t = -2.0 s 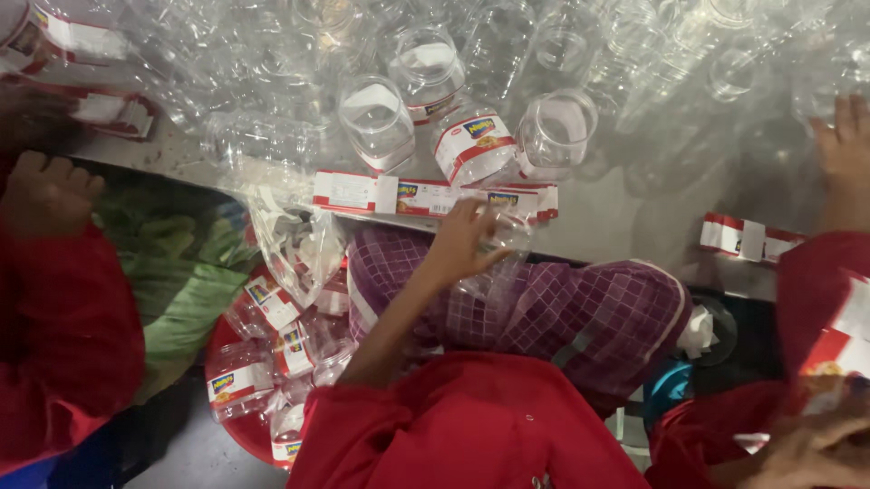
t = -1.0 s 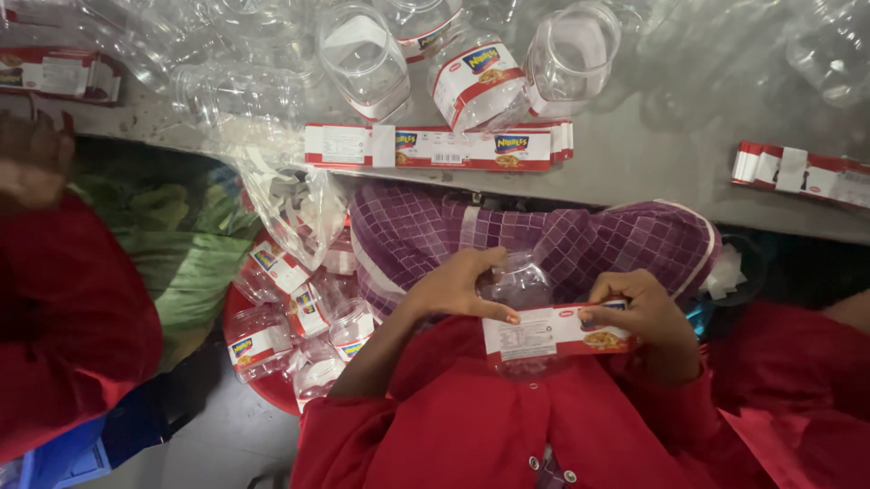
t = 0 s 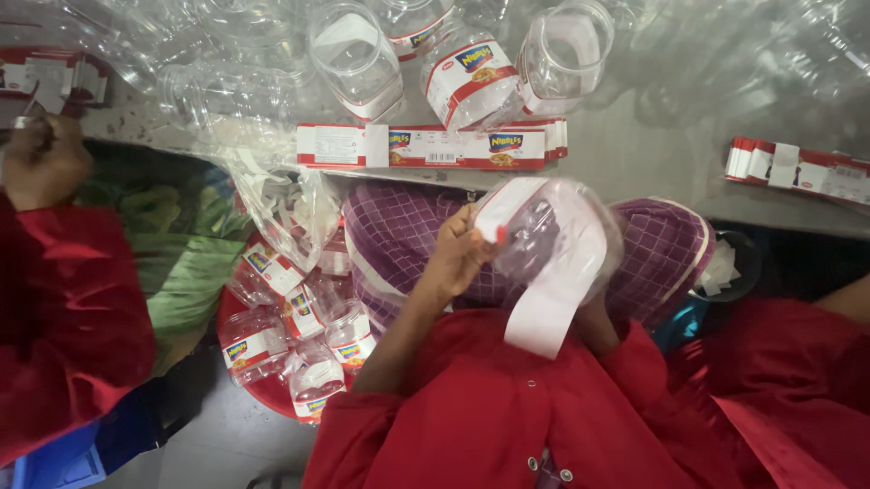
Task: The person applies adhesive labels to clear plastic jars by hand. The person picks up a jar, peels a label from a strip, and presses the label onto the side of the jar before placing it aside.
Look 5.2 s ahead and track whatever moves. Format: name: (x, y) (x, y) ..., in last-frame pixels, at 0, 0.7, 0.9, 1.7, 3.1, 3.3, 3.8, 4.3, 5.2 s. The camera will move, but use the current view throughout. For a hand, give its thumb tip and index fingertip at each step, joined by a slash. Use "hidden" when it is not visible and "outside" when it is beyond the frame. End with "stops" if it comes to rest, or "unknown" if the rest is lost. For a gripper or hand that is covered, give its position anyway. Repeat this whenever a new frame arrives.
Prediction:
clear plastic jar: (555, 234) (549, 210) (562, 204) (575, 210) (646, 95) stops
red and white label: (560, 258) (555, 213) (569, 204) (580, 220) (631, 116) stops
red and white label: hidden hidden hidden hidden hidden (466, 150) (463, 155) (521, 269) (558, 265)
left hand: (495, 242)/(493, 218) (522, 247)/(499, 230) (535, 250)/(512, 230) (592, 243)/(562, 225) (516, 169)/(521, 154) (512, 158)/(516, 151) (546, 162)/(547, 153) (564, 226)/(556, 221) (572, 246)/(582, 219)
right hand: (538, 250)/(560, 234) (552, 242)/(552, 230) (564, 236)/(567, 227) (562, 256)/(629, 179) (533, 189)/(554, 145) (534, 190)/(555, 146) (533, 194)/(546, 160) (599, 208)/(581, 198) (650, 220)/(635, 218)

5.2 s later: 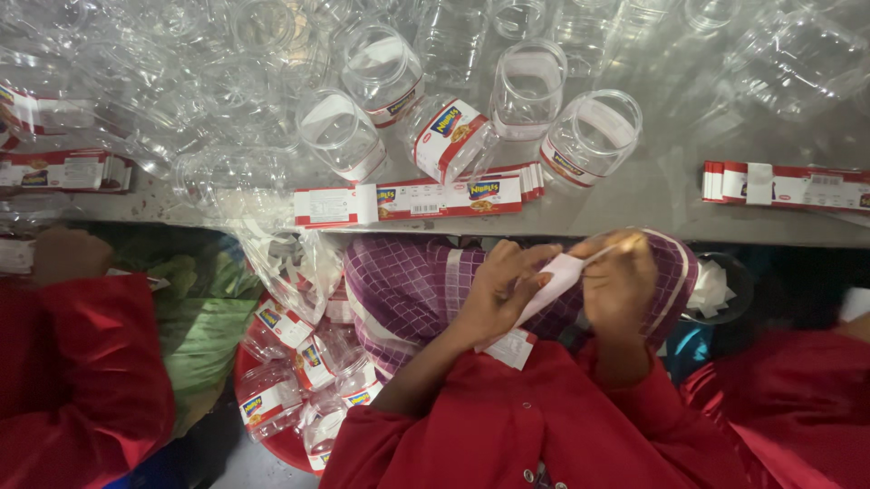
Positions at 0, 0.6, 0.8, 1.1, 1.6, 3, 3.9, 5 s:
red and white label: (537, 299) (443, 237) (455, 274) (446, 289) (527, 313) (525, 271) (628, 245) (741, 293)
left hand: (546, 280)/(551, 254) (404, 221)/(402, 221) (351, 222)/(360, 222) (378, 227)/(397, 224) (535, 293)/(524, 286) (514, 257)/(516, 233) (490, 8)/outside (488, 318)/(472, 249)
right hand: (617, 247)/(604, 246) (494, 312)/(495, 293) (558, 286)/(557, 272) (590, 292)/(586, 281) (549, 282)/(559, 269) (715, 267)/(734, 254) (656, 232)/(647, 222) (724, 245)/(733, 241)

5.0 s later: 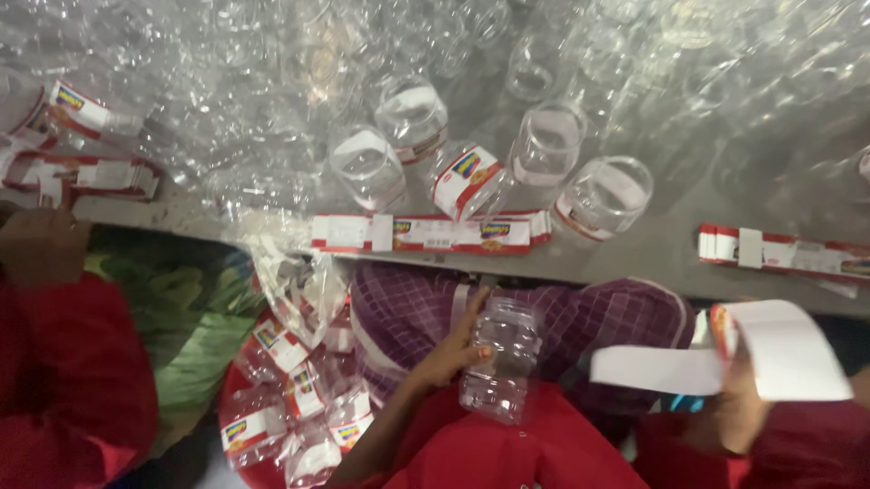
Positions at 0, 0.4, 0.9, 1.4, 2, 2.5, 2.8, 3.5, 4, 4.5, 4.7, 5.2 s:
clear plastic jar: (500, 357) (505, 382) (510, 391) (509, 392) (543, 312) (532, 302) (538, 301) (570, 283) (605, 208) stops
red and white label: (734, 356) (660, 340) (536, 402) (526, 401) (549, 324) (537, 306) (544, 306) (568, 291) (598, 219) stops
left hand: (493, 353)/(482, 287) (499, 373)/(483, 333) (496, 394)/(481, 361) (483, 407)/(478, 362) (488, 321)/(486, 297) (507, 319)/(484, 307) (510, 326)/(491, 311) (555, 312)/(550, 282) (511, 259)/(505, 240) (504, 246)/(504, 243) stops
right hand: (719, 308)/(727, 306) (698, 354)/(710, 362) (576, 378)/(572, 368) (542, 368)/(540, 361) (569, 315)/(590, 301) (536, 334)/(530, 326) (537, 336)/(539, 324) (541, 311)/(602, 268) (584, 254)/(623, 228) (521, 275)/(532, 239) (519, 276)/(540, 233) (516, 275)/(537, 233)

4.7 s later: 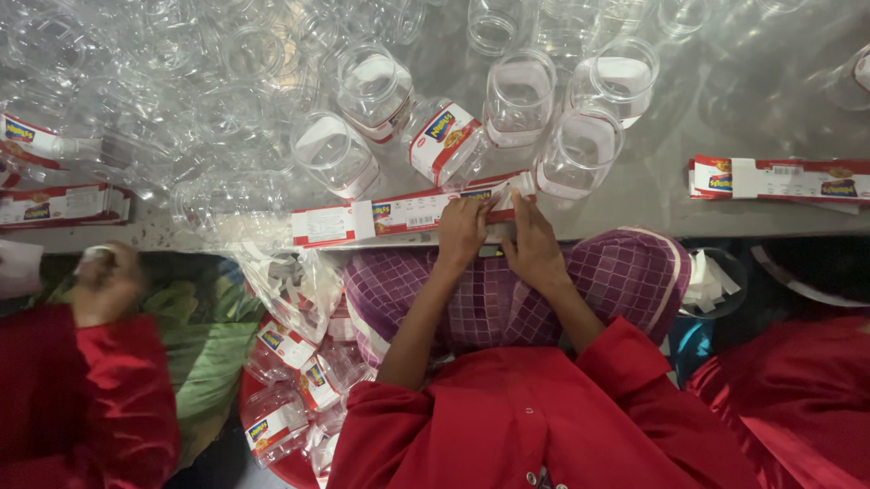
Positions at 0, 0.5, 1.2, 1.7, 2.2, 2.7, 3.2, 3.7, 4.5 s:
red and white label: hidden hidden (455, 200) (520, 307) (510, 308) (502, 325) (518, 309) (506, 271) (513, 320)
left hand: (486, 208)/(484, 206) (485, 211)/(486, 205) (485, 203)/(480, 202) (540, 277)/(541, 268) (518, 271)/(519, 260) (516, 278)/(518, 264) (530, 282)/(529, 260) (483, 239)/(483, 238) (504, 305)/(509, 295)
right hand: (504, 239)/(518, 191) (500, 238)/(515, 192) (499, 238)/(509, 196) (524, 233)/(529, 209) (527, 261)/(533, 234) (517, 272)/(516, 249) (605, 244)/(588, 243) (490, 313)/(493, 281) (538, 292)/(562, 291)

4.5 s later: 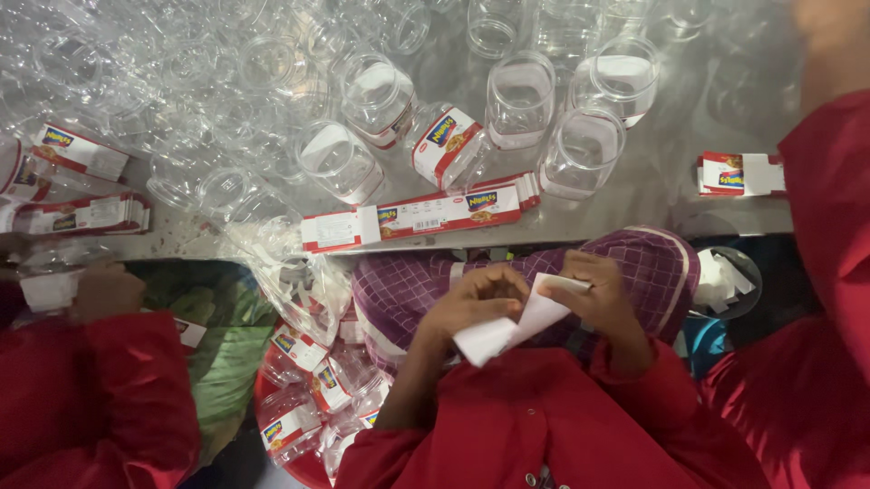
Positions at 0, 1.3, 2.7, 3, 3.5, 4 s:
clear plastic jar: hidden hidden hidden (216, 204) (498, 340) (511, 348)
red and white label: (519, 321) (541, 300) (761, 319) (737, 305) (747, 265) (566, 362)
left hand: (510, 306)/(515, 296) (540, 287)/(541, 268) (190, 152)/(142, 188) (234, 185)/(158, 214) (467, 305)/(465, 281) (503, 352)/(489, 317)
right hand: (544, 293)/(568, 292) (625, 263)/(634, 263) (812, 296)/(798, 291) (756, 275)/(754, 273) (789, 302)/(785, 296) (560, 350)/(555, 340)

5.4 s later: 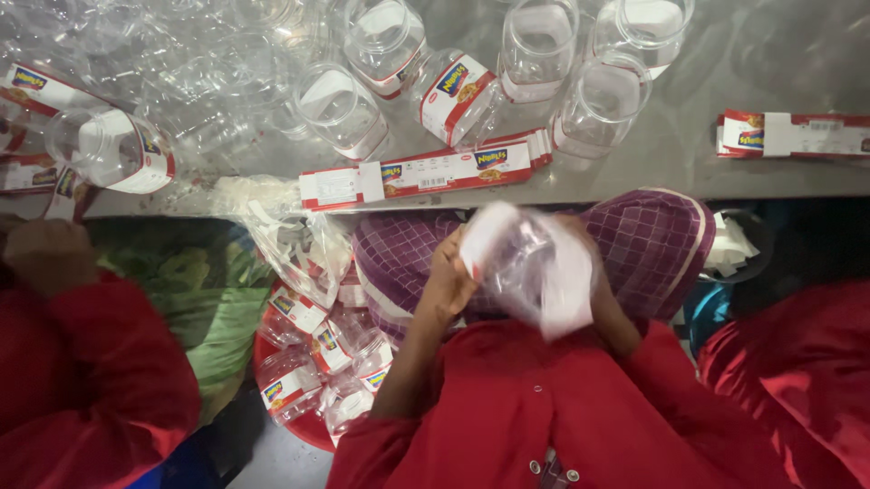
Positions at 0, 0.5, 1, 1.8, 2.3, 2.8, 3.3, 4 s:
clear plastic jar: (527, 265) (518, 220) (529, 227) (500, 205) (555, 67) (569, 58) stops
red and white label: (551, 265) (520, 225) (533, 230) (519, 204) (557, 78) (567, 73) stops
labelled clear plastic jar: (458, 96) (458, 96) (458, 96) (458, 96) (459, 85) (468, 78) stops
labelled clear plastic jar: (538, 50) (538, 50) (538, 50) (538, 50) outside outside stops
left hand: (485, 262)/(492, 235) (499, 237)/(474, 232) (507, 257)/(490, 249) (519, 230)/(480, 233) (581, 115)/(559, 78) (537, 168)/(524, 144) (504, 182)/(505, 182) (521, 173)/(519, 170)
right hand: (546, 247)/(540, 230) (529, 258)/(524, 249) (544, 245)/(537, 234) (577, 218)/(595, 191) (603, 191)/(609, 181) (571, 167)/(578, 154) (552, 175)/(558, 162) (514, 186)/(541, 147)

